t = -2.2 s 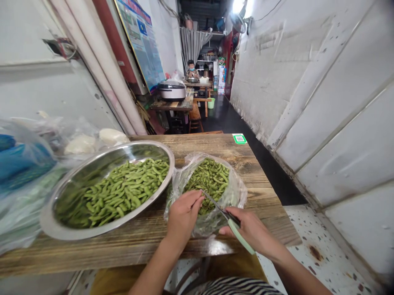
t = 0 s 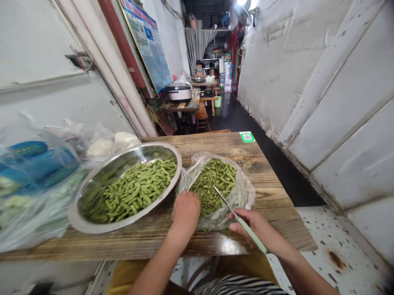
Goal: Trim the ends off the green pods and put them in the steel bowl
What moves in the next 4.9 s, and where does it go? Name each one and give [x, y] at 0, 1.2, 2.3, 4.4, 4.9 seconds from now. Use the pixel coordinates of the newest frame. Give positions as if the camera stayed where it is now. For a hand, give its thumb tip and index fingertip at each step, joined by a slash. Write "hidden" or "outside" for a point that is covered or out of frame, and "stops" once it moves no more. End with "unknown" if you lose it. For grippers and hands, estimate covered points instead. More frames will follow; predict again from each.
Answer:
scissors with pale green handles: [237, 217] [234, 221] [237, 224] [229, 198] [243, 165]
green pod: hidden [204, 198] [211, 206] hidden hidden
left hand: [193, 200]/[197, 203] [210, 197]/[209, 195] [216, 205]/[215, 220] [199, 188]/[198, 181] [188, 194]/[180, 184]
right hand: [230, 230]/[231, 224] [226, 231]/[231, 232] [230, 236]/[232, 232] [221, 202]/[226, 200] [235, 167]/[239, 166]

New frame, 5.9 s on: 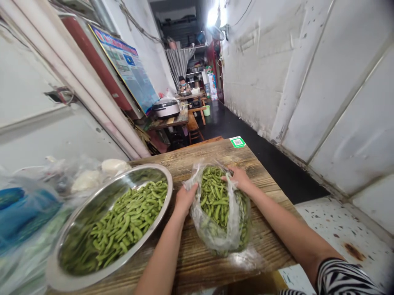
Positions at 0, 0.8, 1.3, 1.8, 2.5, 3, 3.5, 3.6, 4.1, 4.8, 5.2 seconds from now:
scissors with pale green handles: [228, 171] [230, 171] [223, 174] [234, 169] [231, 176] [233, 175] [240, 162] [239, 163] [233, 185] [225, 210] [232, 217]
clear plastic bag of green pods: [219, 205] [219, 217] [224, 213] [226, 221] [219, 214] [214, 208] stops
left hand: [196, 184]/[194, 184] [189, 187]/[187, 181] [208, 178]/[207, 178] [198, 190]/[206, 181] [204, 214]/[198, 194] [246, 241]/[240, 213] [249, 271]/[253, 249] [239, 259]/[247, 244] [209, 195]/[212, 193] [206, 206]/[207, 207] [212, 212]/[213, 212]
right hand: [225, 178]/[228, 172] [226, 178]/[226, 170] [221, 182]/[222, 176] [228, 179]/[225, 168] [233, 182]/[229, 176] [235, 181]/[231, 177] [235, 169]/[238, 160] [235, 171]/[238, 160] [228, 194]/[228, 185] [225, 230]/[226, 204] [228, 239]/[232, 216]

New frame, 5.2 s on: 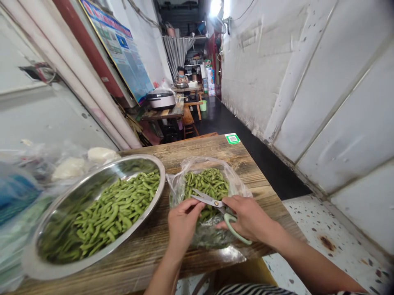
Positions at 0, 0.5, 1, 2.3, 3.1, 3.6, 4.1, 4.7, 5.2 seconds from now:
scissors with pale green handles: [223, 208] [225, 210] [224, 212] [224, 216] [236, 205] [232, 208] [228, 216] [231, 212] [227, 217]
green pod: hidden hidden hidden hidden hidden [201, 197] [200, 202] [194, 204] [195, 202]
left hand: [204, 203]/[204, 203] [199, 199]/[197, 198] [198, 203]/[196, 203] [199, 206]/[197, 205] [183, 198]/[181, 187] [201, 199]/[203, 193] [204, 203]/[203, 201] [202, 202]/[198, 199] [200, 200]/[199, 199]
right hand: [218, 228]/[223, 207] [220, 229]/[222, 208] [218, 233]/[222, 207] [217, 239]/[227, 225] [230, 214]/[234, 204] [227, 220]/[229, 206] [222, 235]/[225, 215] [224, 227]/[230, 219] [221, 233]/[227, 221]

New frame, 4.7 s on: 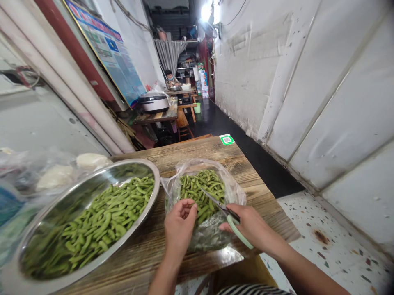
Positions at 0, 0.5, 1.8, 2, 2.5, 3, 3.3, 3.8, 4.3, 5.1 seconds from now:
scissors with pale green handles: [227, 212] [223, 217] [233, 205] [234, 205] [236, 203] [237, 203] [236, 203] [227, 210] [227, 210] [226, 221]
green pod: hidden hidden hidden hidden hidden hidden [209, 194] [199, 198] [194, 196] [200, 201]
left hand: [197, 204]/[194, 201] [196, 202]/[195, 201] [208, 197]/[210, 193] [212, 196]/[214, 195] [217, 198]/[217, 200] [218, 196]/[217, 199] [213, 192]/[214, 194] [204, 200]/[207, 200] [202, 198]/[202, 201] [206, 201]/[202, 205]
right hand: [220, 227]/[226, 219] [217, 233]/[223, 221] [225, 214]/[229, 207] [226, 214]/[229, 204] [230, 213]/[232, 203] [230, 213]/[232, 203] [229, 213]/[231, 203] [220, 226]/[223, 207] [221, 222]/[226, 216] [217, 233]/[225, 229]

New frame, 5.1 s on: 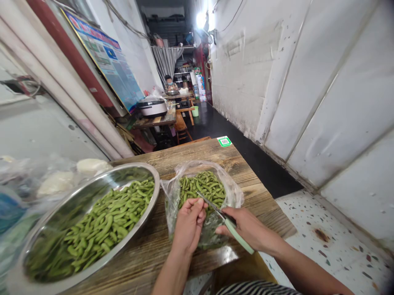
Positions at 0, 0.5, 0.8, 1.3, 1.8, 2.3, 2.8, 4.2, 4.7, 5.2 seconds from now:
scissors with pale green handles: [225, 219] [232, 208] [231, 207] [225, 207] [223, 210] [228, 209] [227, 217] [230, 210] [227, 213] [227, 215]
green pod: hidden hidden hidden [196, 193] [196, 197] [193, 198] [201, 200] hidden hidden hidden
left hand: [205, 200]/[202, 204] [158, 187]/[150, 181] [202, 192]/[206, 193] [201, 196]/[199, 191] [202, 199]/[200, 197] [198, 196]/[194, 196] [204, 198]/[201, 200] [202, 197]/[202, 194] [200, 198]/[199, 193] [204, 204]/[206, 209]
right hand: [216, 231]/[224, 227] [225, 217]/[229, 212] [225, 217]/[230, 211] [219, 221]/[224, 212] [216, 227]/[223, 214] [221, 222]/[225, 217] [219, 234]/[223, 223] [223, 218]/[229, 218] [221, 229]/[226, 219] [219, 233]/[226, 219]

